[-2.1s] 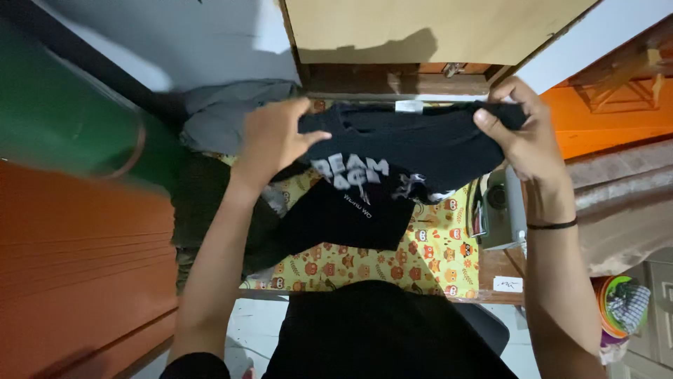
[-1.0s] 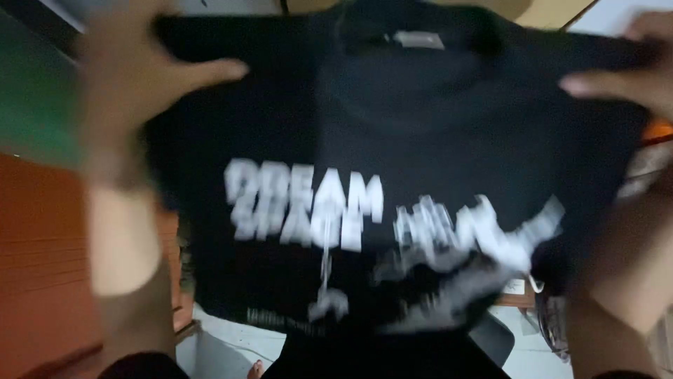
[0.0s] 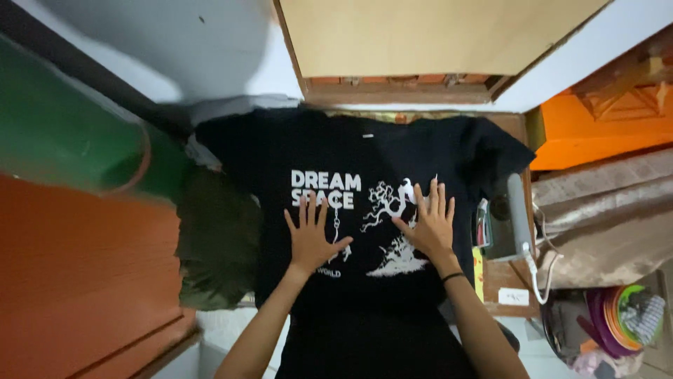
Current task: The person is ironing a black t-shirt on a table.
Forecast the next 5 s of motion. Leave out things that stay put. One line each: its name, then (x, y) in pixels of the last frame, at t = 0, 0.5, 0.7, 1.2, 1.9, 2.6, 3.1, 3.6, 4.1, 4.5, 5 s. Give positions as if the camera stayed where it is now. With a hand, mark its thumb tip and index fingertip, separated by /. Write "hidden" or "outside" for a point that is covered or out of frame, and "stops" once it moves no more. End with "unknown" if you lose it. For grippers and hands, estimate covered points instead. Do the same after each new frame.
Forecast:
grey clothes iron: (505, 223) (505, 223) (505, 223) (505, 223) (491, 193) (411, 162) (433, 166) (443, 171) (412, 162) (429, 162) (448, 167)
left hand: (350, 239)/(323, 199) (330, 149)/(332, 135) (339, 141)/(332, 114) (384, 205)/(366, 165) (394, 217)/(386, 187) (385, 151)/(390, 129) stops
right hand: (395, 216)/(420, 182) (408, 142)/(414, 131) (400, 142)/(414, 105) (491, 195)/(546, 188) (499, 172)/(504, 178) (412, 130)/(424, 141) (437, 130)/(452, 141) (435, 142)/(446, 151) (409, 125)/(423, 138) (431, 125)/(444, 139) (453, 130)/(466, 144)

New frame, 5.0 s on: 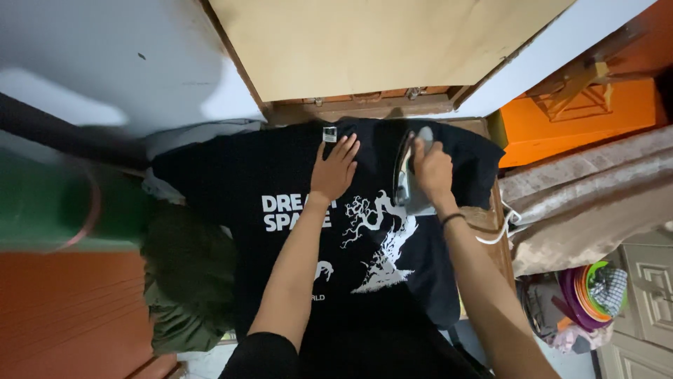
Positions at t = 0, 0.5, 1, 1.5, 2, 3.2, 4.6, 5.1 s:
grey clothes iron: (416, 177) (387, 182) (393, 174) (415, 176) (400, 184) (412, 175) (393, 173) (407, 182)
right hand: (417, 140)/(432, 151) (380, 153)/(395, 159) (386, 142)/(402, 145) (412, 140)/(426, 150) (393, 154)/(404, 162) (409, 140)/(423, 150) (386, 139)/(401, 149) (404, 149)/(418, 159)

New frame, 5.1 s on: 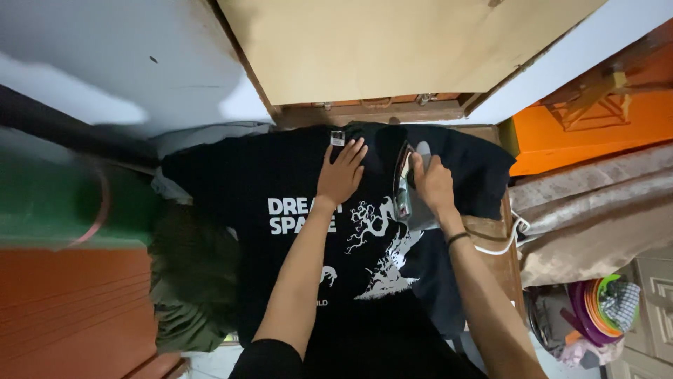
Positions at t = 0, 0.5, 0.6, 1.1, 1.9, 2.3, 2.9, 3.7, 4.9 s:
grey clothes iron: (416, 189) (405, 200) (395, 201) (394, 180) (419, 183) (405, 204) (392, 189) (387, 191) (420, 178)
left hand: (362, 167)/(365, 147) (362, 167)/(364, 147) (362, 167)/(363, 146) (362, 167)/(364, 146) (362, 168)/(365, 147) (368, 182)/(358, 153) (357, 184)/(354, 163) stops
right hand: (414, 156)/(428, 166) (401, 166)/(415, 177) (390, 169)/(403, 180) (389, 142)/(405, 155) (419, 147)/(432, 157) (401, 171)/(414, 182) (386, 154)/(400, 164) (383, 157)/(396, 168) (427, 139)/(441, 151)

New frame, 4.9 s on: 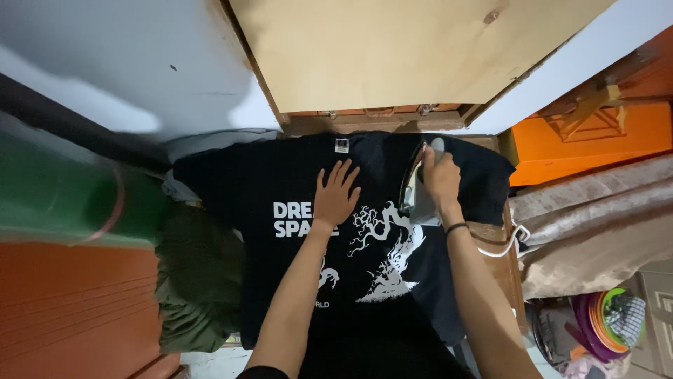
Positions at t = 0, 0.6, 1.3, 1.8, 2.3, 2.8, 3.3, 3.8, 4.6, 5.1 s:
grey clothes iron: (423, 185) (391, 185) (419, 197) (392, 192) (421, 192) (408, 200) (394, 202) (388, 201) (411, 204) (394, 189)
left hand: (359, 189)/(357, 168) (358, 191)/(356, 169) (358, 190)/(355, 169) (358, 190)/(356, 169) (358, 190)/(356, 169) (364, 208)/(356, 190) (359, 215)/(354, 190) stops
right hand: (429, 147)/(443, 159) (387, 148)/(401, 160) (425, 160)/(437, 171) (386, 158)/(399, 169) (425, 154)/(439, 168) (399, 174)/(413, 168) (386, 181)/(401, 179) (382, 179)/(397, 176) (406, 184)/(419, 180) (389, 166)/(406, 163)

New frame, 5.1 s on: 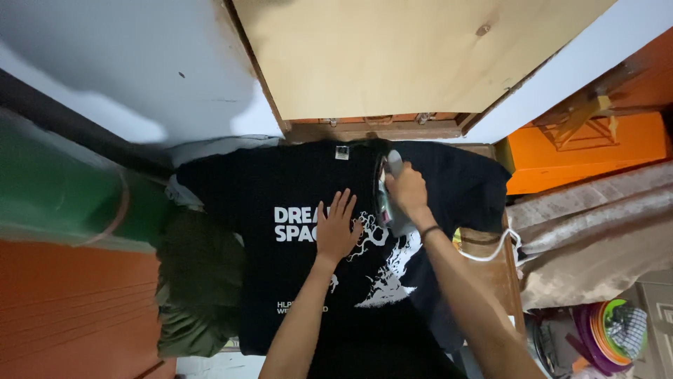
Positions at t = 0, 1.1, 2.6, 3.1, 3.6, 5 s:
grey clothes iron: (393, 196) (419, 199) (422, 196) (391, 210) (412, 195) (322, 212)
left hand: (357, 221)/(352, 195) (366, 219)/(361, 178) (399, 289)/(393, 242) (326, 222)/(310, 194) (321, 220)/(307, 192) (261, 177)/(255, 158)
right hand: (389, 174)/(405, 171) (416, 176)/(431, 176) (419, 172)/(434, 173) (384, 183)/(399, 186) (404, 161)/(424, 173) (305, 187)/(318, 189)

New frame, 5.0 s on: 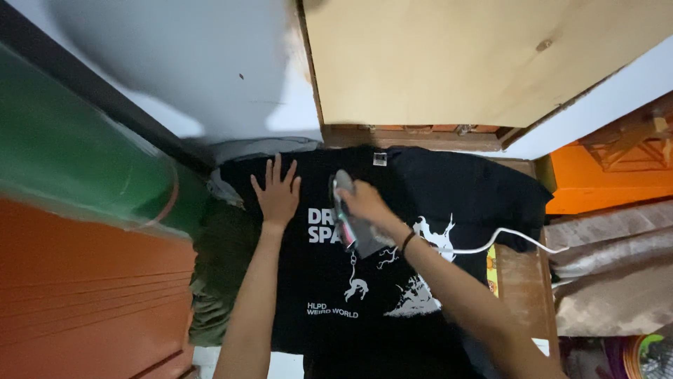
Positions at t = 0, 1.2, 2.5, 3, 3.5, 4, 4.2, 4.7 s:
grey clothes iron: (353, 216) (352, 210) (460, 215) (447, 207) (460, 213) (458, 213) (439, 220) (457, 207)
left hand: (297, 178)/(292, 158) (292, 179)/(287, 161) (368, 221)/(352, 192) stops
right hand: (339, 190)/(351, 193) (340, 183)/(355, 183) (452, 185)/(463, 186) (435, 178)/(450, 182) (458, 182)/(474, 185) (454, 184)/(469, 192) (432, 191)/(449, 196) (455, 176)/(471, 184)

